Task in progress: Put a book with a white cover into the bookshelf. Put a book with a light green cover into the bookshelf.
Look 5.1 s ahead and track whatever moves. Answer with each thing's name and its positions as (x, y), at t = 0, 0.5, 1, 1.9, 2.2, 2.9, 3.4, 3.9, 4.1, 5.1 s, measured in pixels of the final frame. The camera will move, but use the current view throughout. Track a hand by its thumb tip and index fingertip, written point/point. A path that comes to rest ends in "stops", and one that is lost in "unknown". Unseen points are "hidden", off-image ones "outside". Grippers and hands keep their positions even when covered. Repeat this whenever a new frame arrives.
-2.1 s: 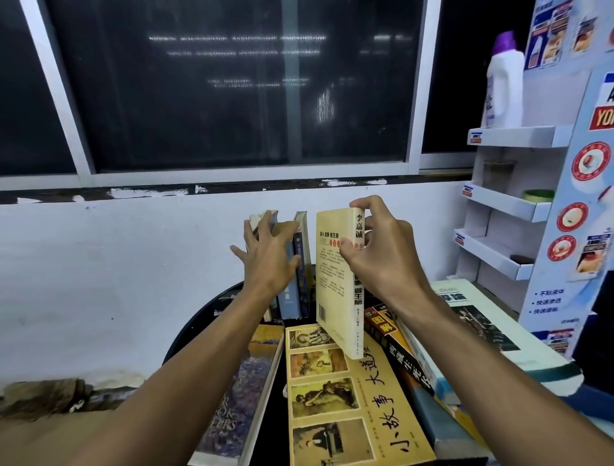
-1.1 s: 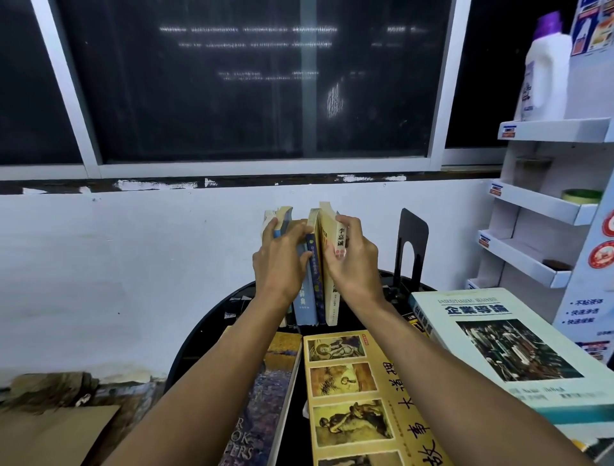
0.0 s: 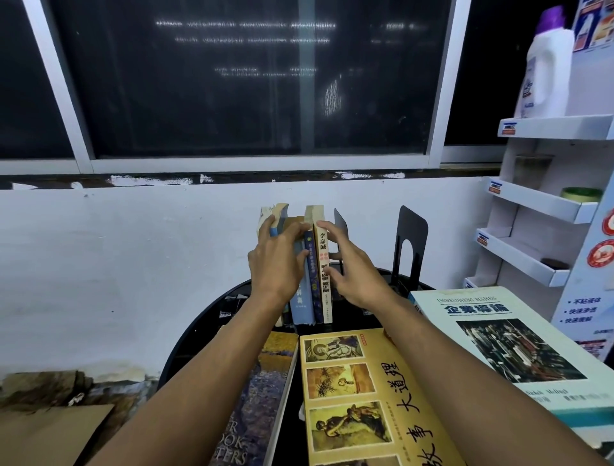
white paperback book: (322, 267) (323, 267) (340, 266) stops
light green business textbook: (513, 351) (513, 351) (513, 351) (526, 361) (525, 356) (523, 282) (516, 278) (559, 304) (570, 305) (425, 248)
left hand: (305, 249)/(306, 222) (309, 255)/(306, 224) (363, 258)/(360, 225) (477, 324)/(441, 295) (472, 326)/(439, 291) (466, 271)/(457, 210) (474, 278)/(452, 226) (542, 339)/(530, 258) (571, 355)/(560, 261) (339, 248)/(331, 207)
right hand: (329, 268)/(321, 223) (325, 269)/(317, 222) (391, 278)/(386, 235) (532, 339)/(518, 313) (529, 342)/(521, 305) (521, 280)/(553, 230) (522, 267)/(553, 221) (544, 274)/(577, 194) (566, 264)/(599, 201) (431, 209)/(451, 168)

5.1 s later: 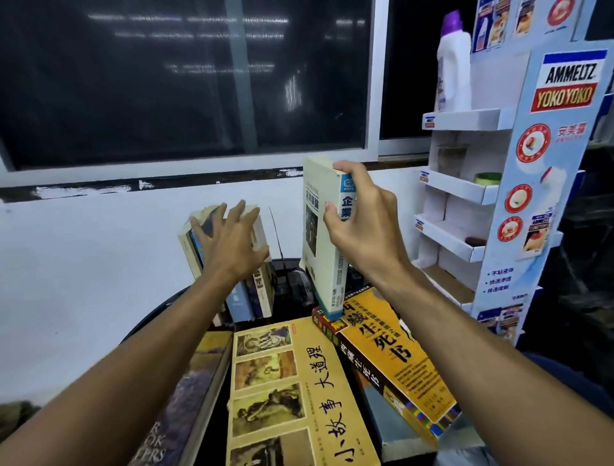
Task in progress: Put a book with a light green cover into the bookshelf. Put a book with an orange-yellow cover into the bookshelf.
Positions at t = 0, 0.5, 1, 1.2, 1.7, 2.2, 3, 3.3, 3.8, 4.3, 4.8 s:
light green business textbook: (326, 238) (304, 239) (295, 245) (292, 249) stops
orange-yellow book with black spine: (395, 357) (395, 357) (395, 357) (395, 357) (395, 357) (395, 357) (395, 357) (395, 357) (399, 345) (395, 347) (395, 339)
left hand: (266, 245)/(256, 206) (257, 250)/(248, 218) (256, 247)/(248, 212) (257, 246)/(248, 209) (258, 248)/(249, 210) (259, 249)/(252, 212) (313, 271)/(304, 240) (352, 322)/(336, 292) (367, 337)/(347, 306) (353, 322)/(336, 295) (364, 322)/(338, 275)
right hand: (328, 203)/(340, 164) (297, 209)/(309, 177) (291, 222)/(296, 195) (288, 229)/(290, 203) (282, 228)/(280, 203) (272, 234)/(271, 205) (335, 269)/(334, 237) (384, 307)/(380, 279) (396, 325)/(386, 290) (403, 329)/(401, 304) (409, 322)/(405, 279)

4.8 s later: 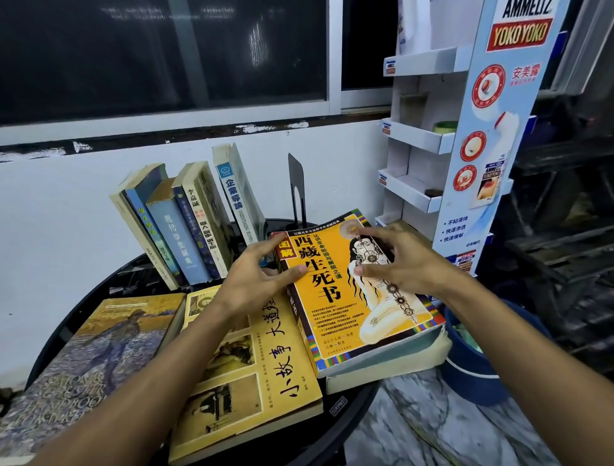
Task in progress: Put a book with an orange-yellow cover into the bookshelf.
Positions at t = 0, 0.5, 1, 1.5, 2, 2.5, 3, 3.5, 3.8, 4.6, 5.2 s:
orange-yellow book with black spine: (353, 288) (337, 223) (335, 221) (341, 235) (356, 236) (349, 230) (288, 217) (258, 211) (252, 201) (243, 193) (250, 200)
left hand: (310, 270)/(288, 228) (295, 218)/(270, 152) (304, 228)/(295, 181) (337, 277)/(334, 210) (372, 290)/(355, 215) (343, 257)/(326, 194) (200, 204)/(185, 159) (193, 207)/(183, 175) (225, 192)/(208, 152) (232, 184)/(224, 150) (233, 186)/(226, 151)
right hand: (356, 268)/(355, 228) (362, 215)/(367, 157) (352, 206)/(360, 160) (320, 221)/(343, 135) (350, 195)/(367, 144) (354, 165)/(368, 125) (297, 146)/(311, 106) (263, 143)/(273, 102) (254, 148)/(258, 113) (241, 162)/(246, 134) (247, 174)/(252, 148)

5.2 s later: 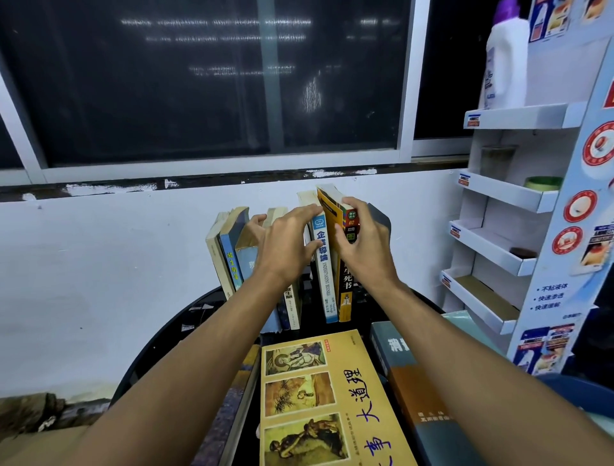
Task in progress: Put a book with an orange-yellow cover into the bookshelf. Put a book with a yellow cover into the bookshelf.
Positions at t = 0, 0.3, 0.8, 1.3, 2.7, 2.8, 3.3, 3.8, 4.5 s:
orange-yellow book with black spine: (342, 255) (346, 257) (341, 259) (343, 260) (328, 222) stops
yellow book with four pictures: (326, 408) (326, 408) (326, 408) (326, 408) (326, 408) (332, 421) (324, 402) (315, 343) (303, 316)
left hand: (321, 237)/(318, 202) (323, 235)/(321, 201) (324, 235)/(321, 200) (326, 247)/(322, 201) (309, 417)/(295, 375) (314, 417)/(297, 375) (284, 405)/(270, 346) (253, 353)/(246, 300) (266, 344)/(254, 316)
right hand: (337, 225)/(345, 200) (343, 253)/(341, 202) (339, 250)/(331, 197) (337, 250)/(334, 195) (354, 415)/(352, 361) (353, 416)/(352, 360) (357, 395)/(355, 333) (361, 342)/(353, 296) (334, 312)/(334, 274)

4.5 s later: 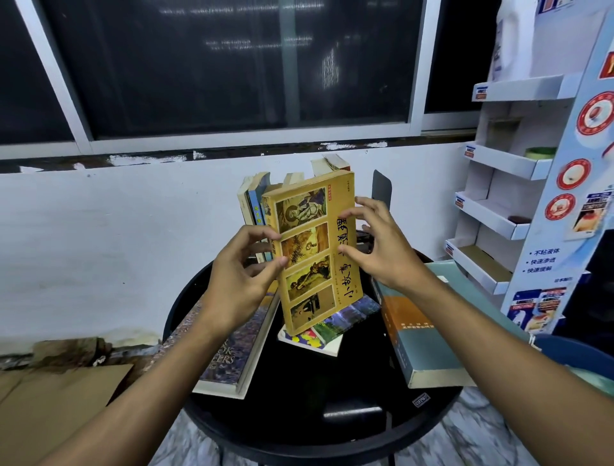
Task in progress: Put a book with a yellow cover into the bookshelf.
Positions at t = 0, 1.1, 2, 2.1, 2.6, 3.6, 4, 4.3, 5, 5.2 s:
yellow book with four pictures: (315, 252) (352, 249) (332, 221) (325, 213) (323, 217) (307, 211) (307, 217) stops
left hand: (287, 261)/(280, 239) (353, 261)/(337, 221) (301, 207)/(298, 182) (300, 207)/(296, 184) (296, 206)/(290, 187) (294, 207)/(290, 186) (294, 206)/(291, 183) (294, 206)/(291, 184) stops
right hand: (339, 245)/(340, 216) (356, 211)/(370, 174) (321, 172)/(330, 137) (317, 167)/(327, 130) (310, 170)/(313, 136) (301, 187)/(306, 162) (301, 195)/(306, 170) (303, 199)/(300, 167) (309, 213)/(295, 169) (308, 212)/(294, 167)

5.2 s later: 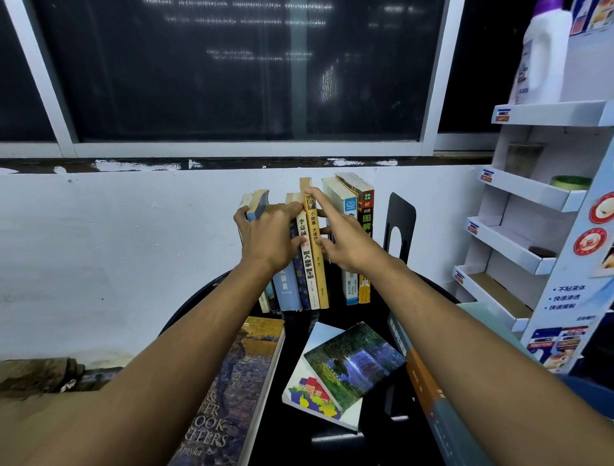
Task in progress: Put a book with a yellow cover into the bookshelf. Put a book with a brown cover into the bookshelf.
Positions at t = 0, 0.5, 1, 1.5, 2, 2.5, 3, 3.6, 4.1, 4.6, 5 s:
yellow book with four pictures: (317, 246) (301, 256) stops
brown book with painted cover: (233, 390) (233, 390) (233, 390) (199, 408) (198, 414) (185, 391) (155, 353) (155, 374) (244, 355) (277, 348) (316, 330)
left hand: (305, 233)/(302, 211) (308, 236)/(304, 210) (261, 298)/(257, 264) (201, 382)/(205, 340) (202, 395)/(197, 341) (188, 377)/(176, 313) (155, 359)/(128, 286) (169, 359)/(153, 288) (261, 359)/(242, 279) (294, 369)/(263, 288) (307, 321)/(297, 266)
right hand: (320, 241)/(307, 188) (323, 255)/(316, 197) (280, 307)/(280, 271) (245, 378)/(258, 337) (226, 384)/(248, 329) (210, 380)/(237, 300) (207, 345)/(212, 254) (185, 342)/(216, 249) (268, 320)/(265, 227) (274, 312)/(287, 254) (315, 276)/(340, 229)

